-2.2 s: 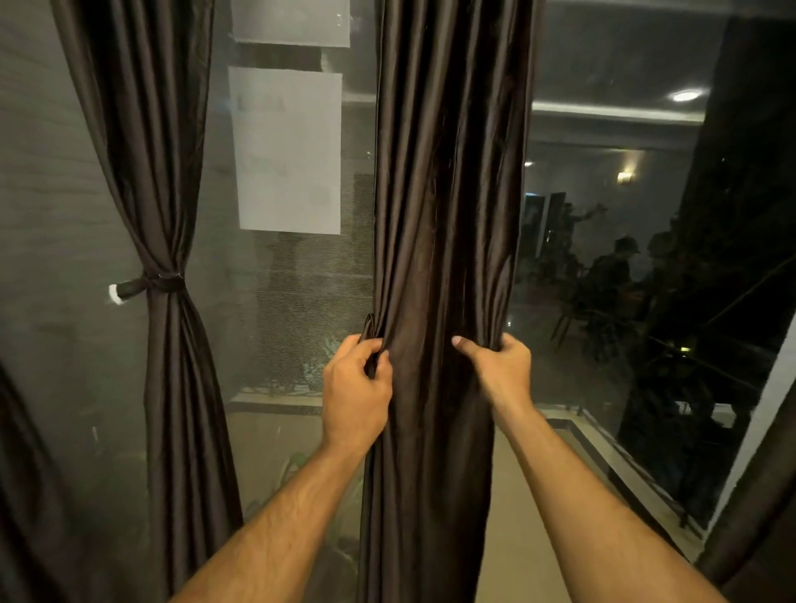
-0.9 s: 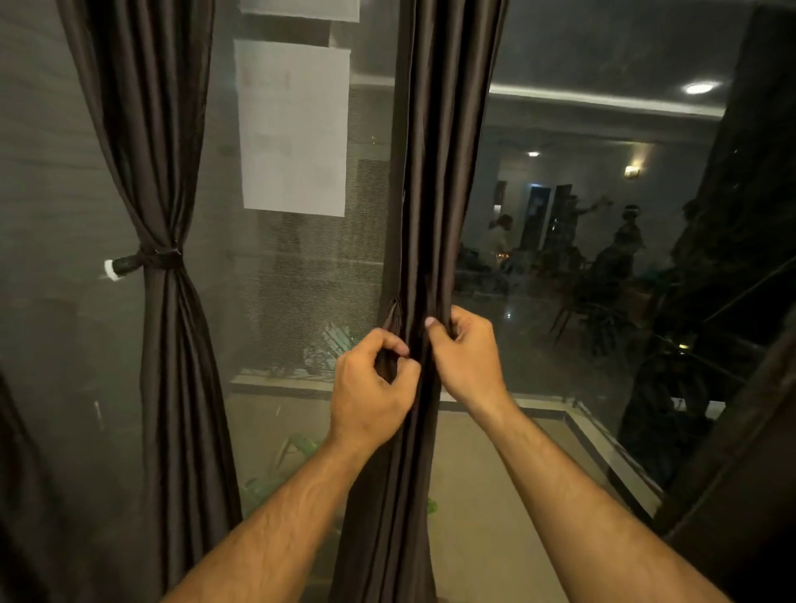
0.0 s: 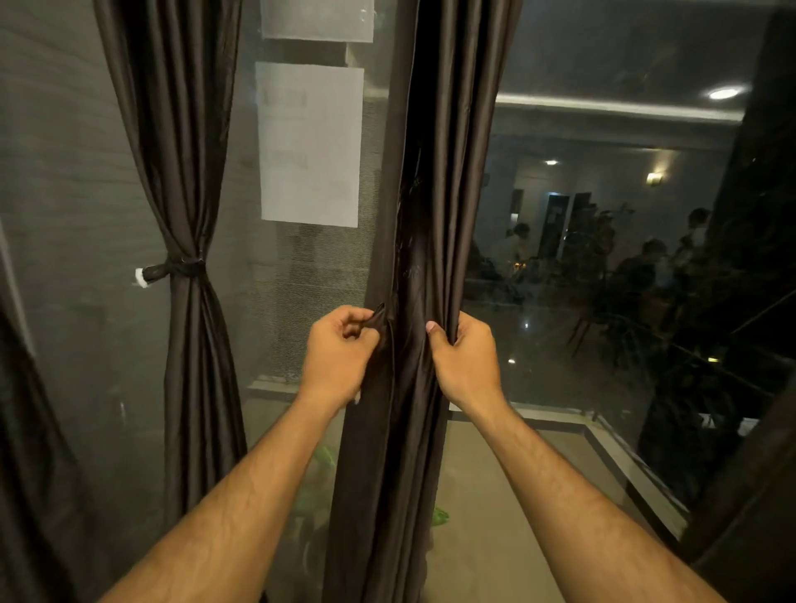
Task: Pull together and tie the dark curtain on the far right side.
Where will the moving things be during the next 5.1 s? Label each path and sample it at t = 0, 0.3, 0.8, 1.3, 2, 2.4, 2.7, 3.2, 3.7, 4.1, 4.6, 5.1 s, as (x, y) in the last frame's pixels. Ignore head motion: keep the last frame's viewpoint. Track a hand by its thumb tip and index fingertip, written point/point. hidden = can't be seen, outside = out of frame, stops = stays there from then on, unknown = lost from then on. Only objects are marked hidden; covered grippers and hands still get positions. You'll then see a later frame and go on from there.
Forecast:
dark brown curtain: (417, 292) (407, 285) (418, 287) (416, 285) (409, 280) (409, 275) (416, 263) (405, 254) (406, 249) (409, 257) (411, 265) (425, 273)
brown tieback with white tag: (371, 321) (363, 308) (384, 350) (390, 335) (388, 326) (383, 319) (377, 304) hidden hidden hidden (422, 333) (416, 350)
left hand: (374, 330)/(383, 320) (354, 313)/(366, 308) (385, 314)/(387, 316) (397, 334)/(379, 312) (375, 326)/(379, 312) (369, 340)/(374, 332) (413, 304)/(412, 315) (390, 314)/(401, 300) (393, 307)/(396, 309) (385, 309)/(379, 316) (404, 310)/(404, 325) (420, 320)/(424, 327)
right hand: (431, 321)/(421, 314) (426, 321)/(417, 312) (425, 317)/(415, 311) (430, 332)/(436, 315) (401, 332)/(388, 333) (401, 333)/(392, 336) (394, 337)/(383, 333) (461, 308)/(445, 302) (401, 282)/(392, 286) (422, 284)/(411, 282) (420, 333)/(422, 348) (421, 354)/(409, 358)

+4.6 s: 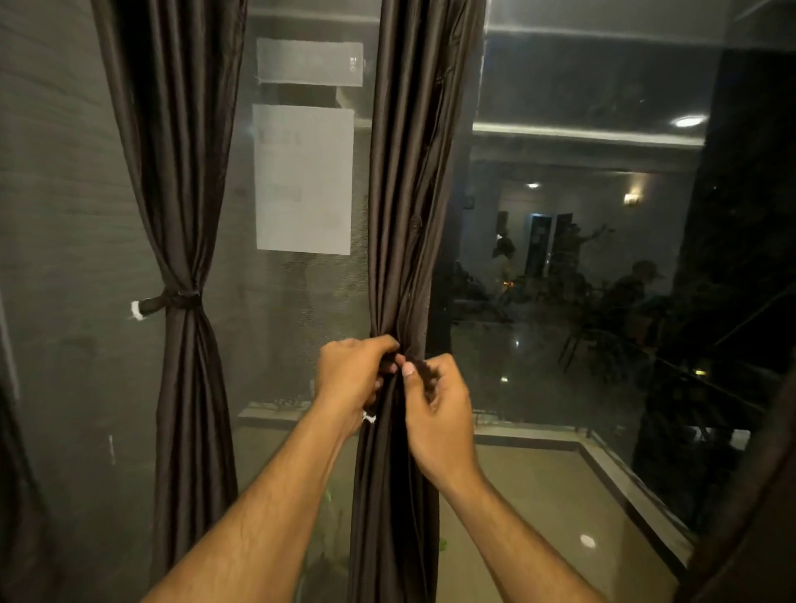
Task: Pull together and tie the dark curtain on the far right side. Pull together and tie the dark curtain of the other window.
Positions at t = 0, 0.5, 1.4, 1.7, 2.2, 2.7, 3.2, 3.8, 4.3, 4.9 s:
dark brown curtain: (398, 298) (410, 307) (408, 304) (403, 311) (387, 314) (389, 313) (397, 313) (414, 309) hidden hidden
dark brown curtain: (752, 510) (752, 510) (752, 510) (752, 510) (752, 510) (752, 510) (752, 510) (752, 510) (752, 510) outside
brown tieback with white tag: (410, 364) (405, 382) (415, 343) (397, 360) (386, 360) (382, 359) (389, 366) (409, 349) hidden hidden
left hand: (392, 342)/(393, 357) (408, 352)/(412, 358) (416, 370)/(410, 369) (382, 369)/(403, 369) (378, 342)/(372, 358) (377, 371)/(380, 373) (381, 376)/(390, 367) (367, 359)/(375, 347) (668, 357)/(657, 335) outside
right hand: (409, 365)/(411, 380) (410, 385)/(399, 389) (446, 349)/(443, 350) (405, 383)/(402, 381) (394, 360)/(382, 370) (402, 364)/(414, 351) (397, 365)/(404, 355) (446, 352)/(452, 343) (681, 323)/(690, 320) outside

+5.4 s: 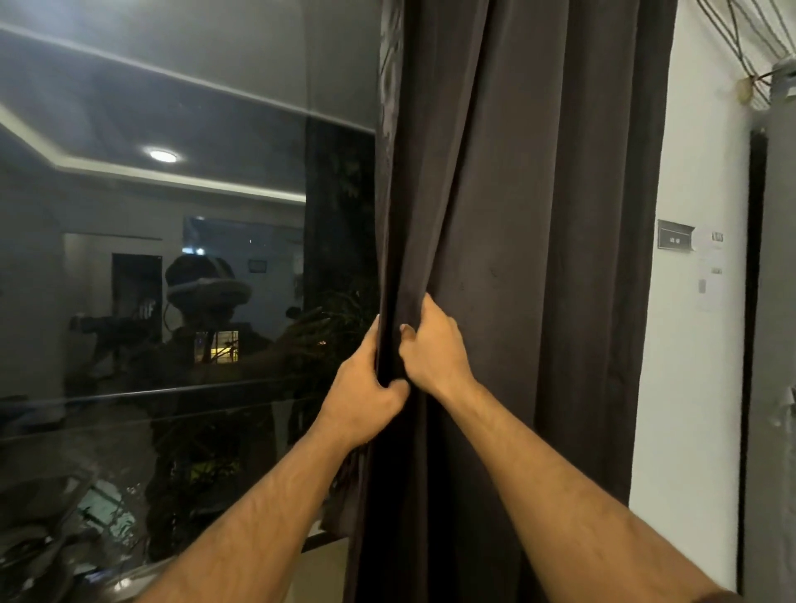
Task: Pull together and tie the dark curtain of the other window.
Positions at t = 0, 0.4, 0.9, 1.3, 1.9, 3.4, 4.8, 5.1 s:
dark brown curtain: (498, 298) (309, 293) hidden hidden hidden hidden hidden hidden
left hand: (406, 379)/(394, 313) (284, 342)/(247, 288) (118, 360)/(127, 378) (186, 383)/(210, 362) outside/(7, 383) outside outside outside
right hand: (403, 324)/(401, 300) (239, 301)/(244, 306) (453, 234)/(505, 295) (361, 296)/(372, 279) (100, 246)/(169, 259) outside/(81, 374) outside/(12, 531) outside/(90, 513)

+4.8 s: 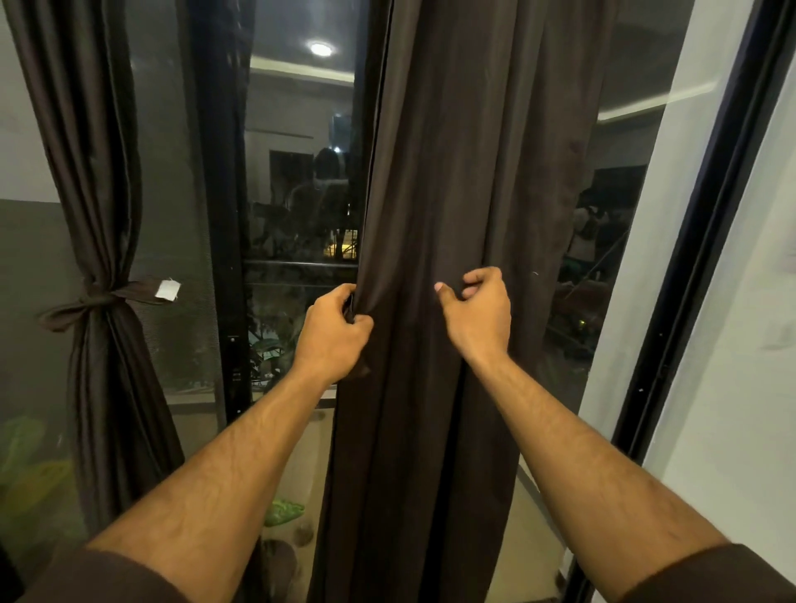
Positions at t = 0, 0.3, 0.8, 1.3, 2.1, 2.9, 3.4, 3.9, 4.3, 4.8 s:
dark brown curtain: (448, 298) (441, 281) (432, 279) (423, 278) (434, 277) (443, 279) (442, 275) (433, 262) (430, 263) (406, 246)
plain brown fabric tieback: hidden hidden hidden hidden hidden (429, 337) (413, 335) (403, 322) (377, 337) (404, 330)
left hand: (362, 315)/(373, 291) (354, 309)/(368, 289) (402, 326)/(393, 294) (355, 308)/(367, 285) (380, 324)/(385, 294) (417, 325)/(426, 320) (392, 307)/(399, 299) (402, 336)/(411, 310) (377, 326)/(385, 315) (418, 323)/(401, 289)
right hand: (439, 281)/(463, 280) (425, 297)/(471, 287) (381, 283)/(370, 323) (421, 291)/(460, 279) (450, 292)/(487, 281) (428, 287)/(415, 302) (447, 288)/(436, 292) (398, 284)/(386, 303) (464, 275)/(490, 262) (413, 295)/(390, 289)

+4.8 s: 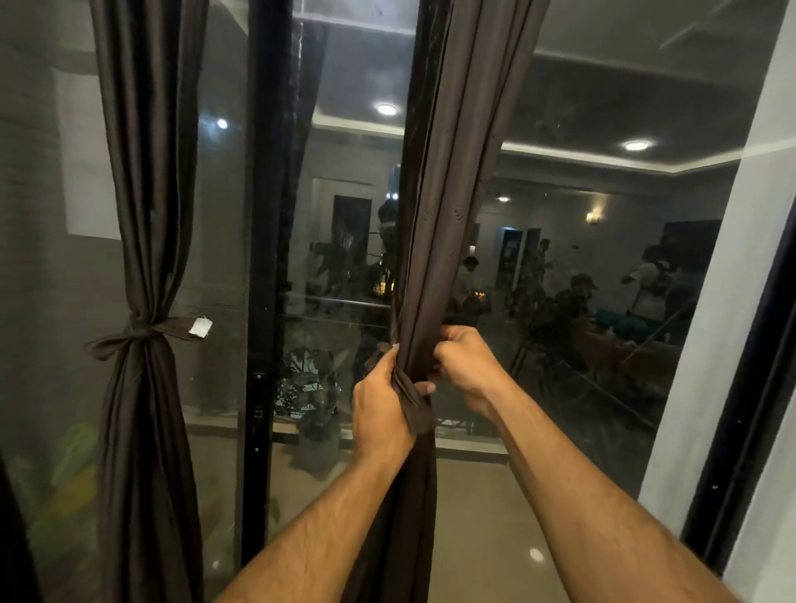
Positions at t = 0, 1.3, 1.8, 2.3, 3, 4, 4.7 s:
dark brown curtain: (425, 305) (434, 344) (423, 345) (437, 335) (457, 351) (477, 349) (440, 304)
plain brown fabric tieback: (410, 395) (428, 398) (401, 382) (418, 385) (454, 387) (431, 403) (404, 373)
left hand: (430, 387)/(415, 349) (420, 368)/(416, 360) (379, 405)/(406, 398) (423, 415)/(434, 418) (455, 410)/(446, 403) (448, 366)/(439, 379) (407, 359)/(388, 331)
right hand: (429, 355)/(405, 347) (470, 383)/(455, 382) (439, 405)/(419, 392) (427, 375)/(421, 396) (456, 392)/(456, 393) (435, 402)/(428, 398) (458, 306)/(452, 311)

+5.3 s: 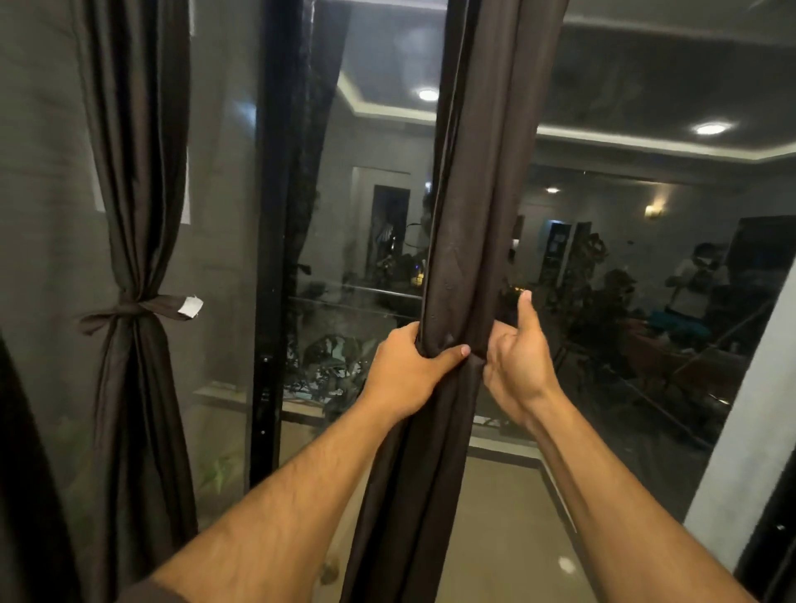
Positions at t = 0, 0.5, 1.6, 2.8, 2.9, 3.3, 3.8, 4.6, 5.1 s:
dark brown curtain: (458, 305) (452, 287) (465, 305) (447, 343) (445, 342) (447, 343) (451, 347) (439, 354) (436, 350)
plain brown fabric tieback: hidden hidden hidden (427, 405) (429, 405) (444, 393) (449, 408) (435, 403) (430, 398)
left hand: (468, 348)/(454, 336) (445, 356)/(449, 364) (449, 364)/(458, 366) (433, 372)/(441, 385) (437, 372)/(442, 381) (428, 403)/(443, 390) (443, 416)/(450, 414) (433, 374)/(425, 402) (423, 389)/(422, 414)
right hand: (525, 296)/(448, 311) (428, 338)/(421, 366) (462, 322)/(436, 335) (443, 401)/(436, 396) (438, 393)/(432, 391) (453, 401)/(447, 394) (450, 412)/(445, 406) (439, 405)/(437, 408) (438, 392)/(448, 387)

